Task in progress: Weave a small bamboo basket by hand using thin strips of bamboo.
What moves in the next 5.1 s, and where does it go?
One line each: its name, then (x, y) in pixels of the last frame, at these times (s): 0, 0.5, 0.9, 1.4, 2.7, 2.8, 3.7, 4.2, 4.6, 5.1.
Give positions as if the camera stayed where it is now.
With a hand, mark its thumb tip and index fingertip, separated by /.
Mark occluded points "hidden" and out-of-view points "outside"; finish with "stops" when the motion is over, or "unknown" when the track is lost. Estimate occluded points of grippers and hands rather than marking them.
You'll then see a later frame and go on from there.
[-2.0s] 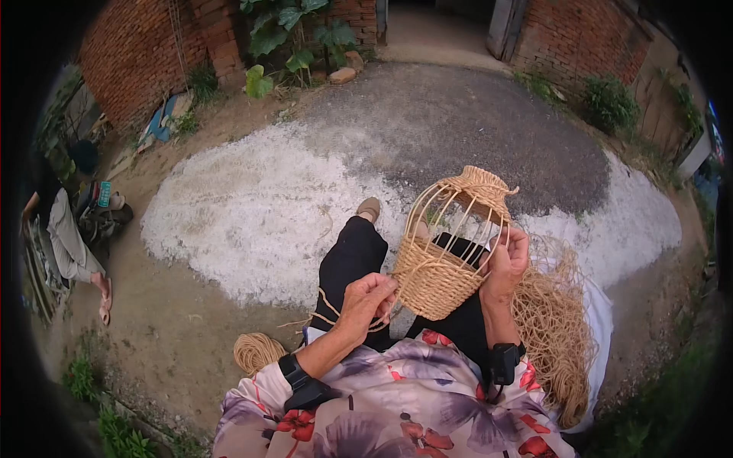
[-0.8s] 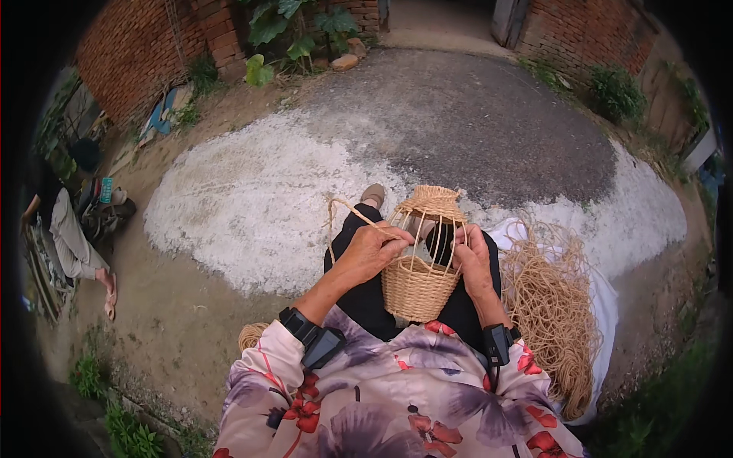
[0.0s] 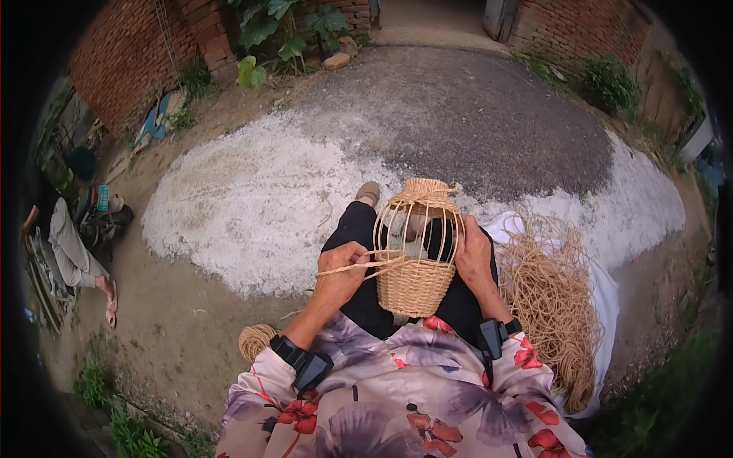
tan weaving strand: (338, 269) (338, 263) (337, 273) (493, 254) (380, 247) (363, 245) (374, 248) (381, 237) (401, 244) (402, 240)
left hand: (367, 255)/(363, 253) (398, 238)/(403, 230) (393, 238)/(397, 228) (400, 243)/(404, 230) (372, 248)/(368, 245) (350, 239)/(345, 229) (370, 250)/(367, 252) (378, 242)/(377, 247) (396, 246)/(403, 242) (403, 249)/(409, 232)
right hand: (459, 232)/(459, 223) (462, 234)/(465, 225) (452, 244)/(458, 217) (577, 228)/(571, 241) (437, 232)/(438, 214) (439, 234)/(441, 215) (448, 236)/(448, 220) (451, 240)/(452, 224) (460, 246)/(463, 230) (443, 242)/(465, 203)

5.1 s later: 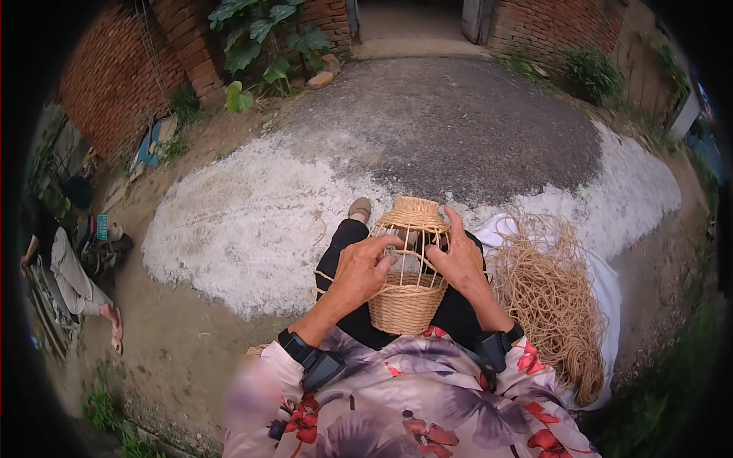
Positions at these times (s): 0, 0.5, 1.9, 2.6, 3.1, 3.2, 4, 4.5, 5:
tan weaving strand: (389, 251) (284, 273) (349, 260) (388, 252) (360, 255) (375, 261) (396, 248) (278, 270) (357, 272)
left hand: (392, 259)/(396, 242) (214, 264)/(211, 252) (342, 272)/(344, 267) (381, 258)/(383, 250) (361, 255)/(364, 250) (371, 261)/(375, 256) (388, 254)/(395, 243) (192, 266)/(189, 257) (352, 272)/(350, 275)
right hand: (431, 250)/(449, 209) (443, 250)/(453, 214) (442, 251)/(449, 220) (446, 255)/(449, 220) (455, 252)/(458, 221) (457, 253)/(458, 220) (433, 254)/(453, 218) (441, 256)/(451, 222) (440, 253)/(451, 220)

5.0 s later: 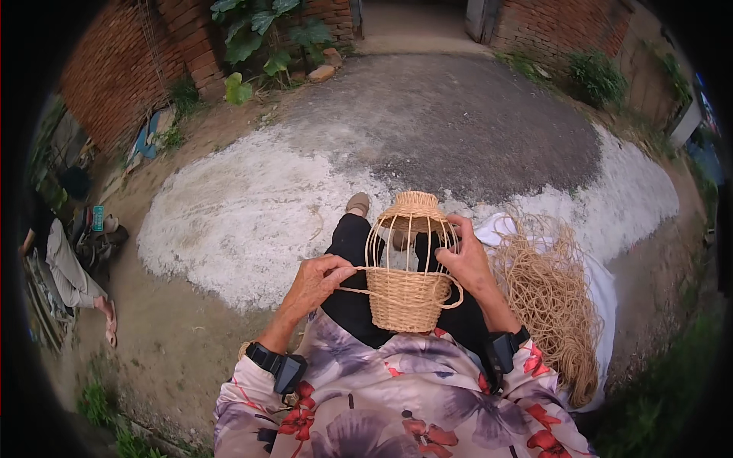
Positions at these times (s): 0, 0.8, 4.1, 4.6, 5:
small woven basket: (410, 263) (414, 264) (428, 232) stops
tan weaving strand: (356, 269) (338, 262) (361, 249) stops
left hand: (351, 269)/(349, 272) (314, 262)/(307, 245) unknown
right hand: (440, 251)/(452, 218) (455, 239)/(467, 219) (465, 229)/(466, 221) stops

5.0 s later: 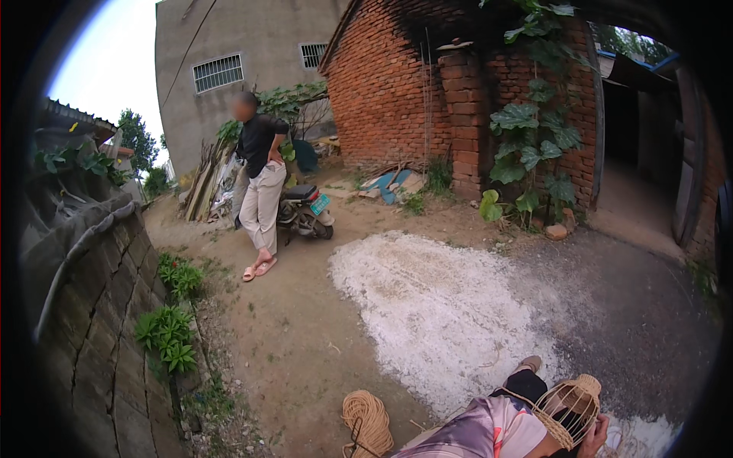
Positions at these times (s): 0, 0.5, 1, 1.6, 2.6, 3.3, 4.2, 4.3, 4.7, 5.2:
small woven basket: (568, 410) (550, 416) (555, 414) (556, 413) (547, 413) stops
tan weaving strand: (518, 395) (485, 435) (526, 441) (553, 400) (535, 399) (539, 367) (546, 375) (535, 381) (543, 391) (545, 393)
right hand: (592, 422)/(596, 415) (587, 412)/(590, 401) (579, 441)/(580, 431) (573, 428)/(572, 429) (567, 417)/(584, 403) (569, 420)/(587, 406) (571, 421)/(588, 406) (571, 421)/(588, 407) (570, 420)/(591, 403) (569, 424)/(595, 401)

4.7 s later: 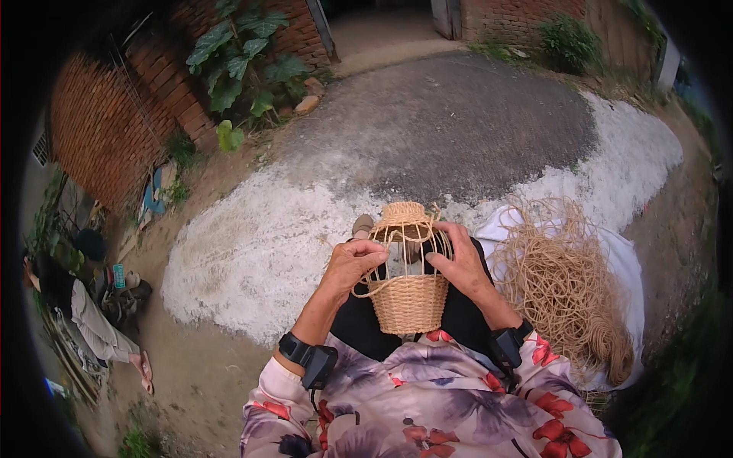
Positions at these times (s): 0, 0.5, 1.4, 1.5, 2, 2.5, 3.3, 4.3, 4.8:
tan weaving strand: (387, 245) (390, 244) (365, 268) (379, 261) (347, 269) (329, 279) (286, 350) (289, 294) (315, 257)
left hand: (387, 254)/(385, 254) (387, 257)/(383, 254) (356, 277)/(351, 260) (369, 272)/(369, 254) (325, 286)/(322, 282) (301, 296)/(298, 299) (246, 337)/(242, 336) (263, 295)/(258, 285) (371, 267)/(374, 266)
right hand: (431, 258)/(438, 225) (438, 258)/(443, 218) (444, 250)/(446, 215) (443, 250)/(446, 214) (440, 252)/(449, 214) (439, 253)/(449, 216) (434, 249)/(441, 214) (447, 248)/(447, 218) (444, 249)/(444, 219)

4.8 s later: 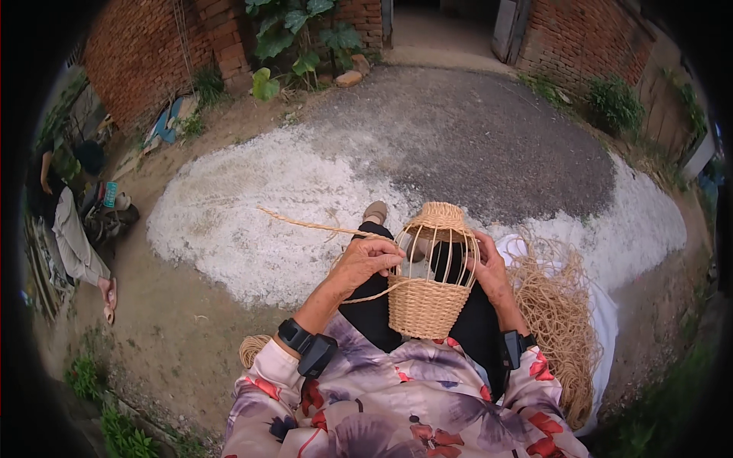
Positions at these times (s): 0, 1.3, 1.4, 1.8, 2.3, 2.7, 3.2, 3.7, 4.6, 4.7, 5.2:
tan weaving strand: (342, 230) (336, 296) (366, 288) (386, 295) (388, 243) (388, 224) (386, 258) (402, 238) (389, 259) (361, 249) (317, 316)
left hand: (398, 257)/(399, 256) (277, 261)/(275, 253) (357, 285)/(351, 275) (381, 286)/(381, 285) (402, 258)/(401, 262) (408, 260)/(405, 253) (371, 263)/(368, 262) (403, 254)/(405, 246) (369, 266)/(373, 253) (334, 255)/(335, 243) (244, 262)/(242, 264)
right hand: (465, 259)/(471, 231) (453, 255)/(467, 236) (450, 254)/(467, 234) (453, 264)/(468, 231) (459, 268)/(472, 236) (460, 269)/(471, 239) (468, 269)/(473, 240) (468, 264)/(477, 238) (457, 266)/(465, 235) (458, 268)/(465, 237) (470, 270)/(473, 239)

